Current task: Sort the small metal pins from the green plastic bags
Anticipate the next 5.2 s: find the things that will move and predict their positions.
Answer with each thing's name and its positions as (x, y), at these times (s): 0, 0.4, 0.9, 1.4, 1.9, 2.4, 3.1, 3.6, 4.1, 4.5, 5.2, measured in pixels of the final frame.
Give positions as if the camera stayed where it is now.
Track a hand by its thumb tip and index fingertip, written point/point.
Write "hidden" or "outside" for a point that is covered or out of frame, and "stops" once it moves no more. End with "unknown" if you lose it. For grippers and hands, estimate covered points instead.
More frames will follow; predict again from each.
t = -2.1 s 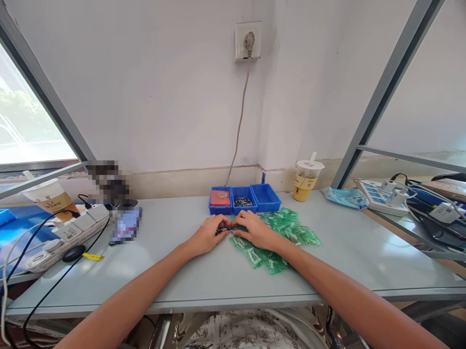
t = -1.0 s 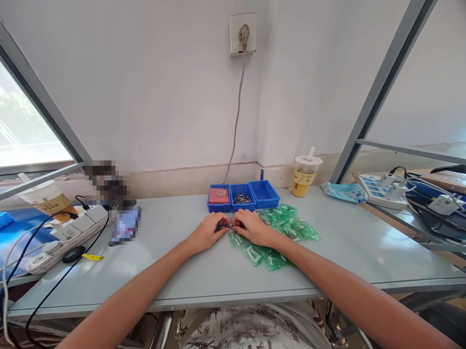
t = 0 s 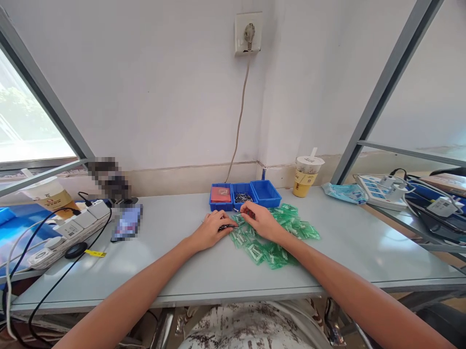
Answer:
small metal pin: (239, 211) (244, 206) (244, 205) (251, 201) hidden hidden hidden hidden hidden hidden hidden
small metal pin: hidden hidden hidden hidden hidden hidden (232, 224) (234, 215) (246, 203) stops
left hand: (234, 228)/(237, 227) (232, 228)/(230, 228) (228, 224)/(229, 224) (227, 228)/(224, 222) (229, 226)/(228, 225) (231, 226)/(228, 226) (232, 226)/(229, 226) (230, 225)/(228, 227) (227, 223)/(227, 223) (227, 219)/(226, 220) (224, 215)/(224, 216)
right hand: (244, 214)/(242, 216) (245, 208)/(246, 210) (245, 207)/(247, 208) (251, 198)/(256, 209) (241, 216)/(241, 216) (236, 227)/(234, 225) (237, 223)/(238, 227) (239, 215)/(239, 220) (247, 203)/(250, 207) stops

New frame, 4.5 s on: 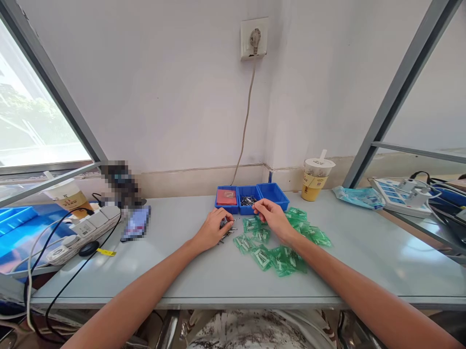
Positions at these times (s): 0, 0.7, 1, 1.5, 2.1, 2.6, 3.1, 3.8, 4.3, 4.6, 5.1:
small metal pin: (253, 206) (251, 207) (250, 207) (254, 206) (251, 208) (261, 201) hidden hidden hidden hidden hidden
left hand: (233, 221)/(232, 223) (230, 218)/(230, 219) (229, 215)/(232, 215) (228, 213)/(226, 216) (227, 212)/(223, 216) (230, 216)/(228, 219) (239, 225)/(234, 227) (238, 224)/(234, 226) (228, 218)/(231, 217) (228, 215)/(229, 215) (223, 211)/(225, 210)
right hand: (254, 203)/(255, 210) (252, 206)/(253, 210) (249, 209)/(252, 211) (254, 202)/(257, 216) (253, 207)/(255, 211) (261, 197)/(264, 208) (238, 225)/(240, 222) (251, 207)/(253, 209) (254, 204)/(254, 204) (253, 204)/(252, 208) (253, 204)/(253, 210)

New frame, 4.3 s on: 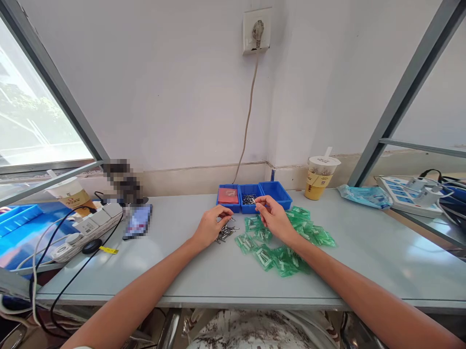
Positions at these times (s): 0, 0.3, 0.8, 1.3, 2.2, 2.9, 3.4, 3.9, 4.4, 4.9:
left hand: (230, 216)/(233, 216) (229, 213)/(231, 214) (224, 209)/(227, 209) (222, 205)/(225, 205) (235, 216)/(233, 212) (238, 220)/(239, 218) (238, 220)/(237, 220) (237, 222)/(238, 223) (233, 216)/(231, 223) (235, 218)/(233, 223)
right hand: (256, 203)/(256, 203) (256, 203)/(254, 207) (256, 203)/(255, 209) (250, 211)/(254, 214) (243, 221)/(242, 220) (243, 220)/(246, 230) (242, 224)/(247, 234) (243, 223)/(245, 231) (243, 221)/(242, 222) (245, 220)/(244, 225)

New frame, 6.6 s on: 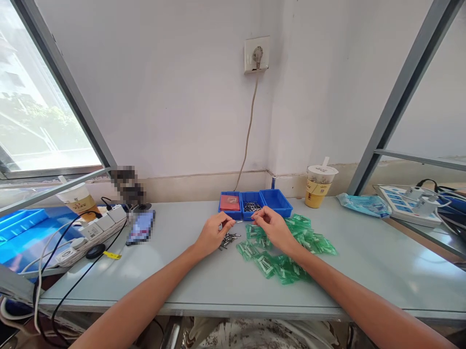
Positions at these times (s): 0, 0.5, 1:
small metal pin: (251, 216) (257, 215) (259, 208)
right hand: (255, 215)/(259, 220) (256, 212)/(262, 217) (263, 206)/(258, 208)

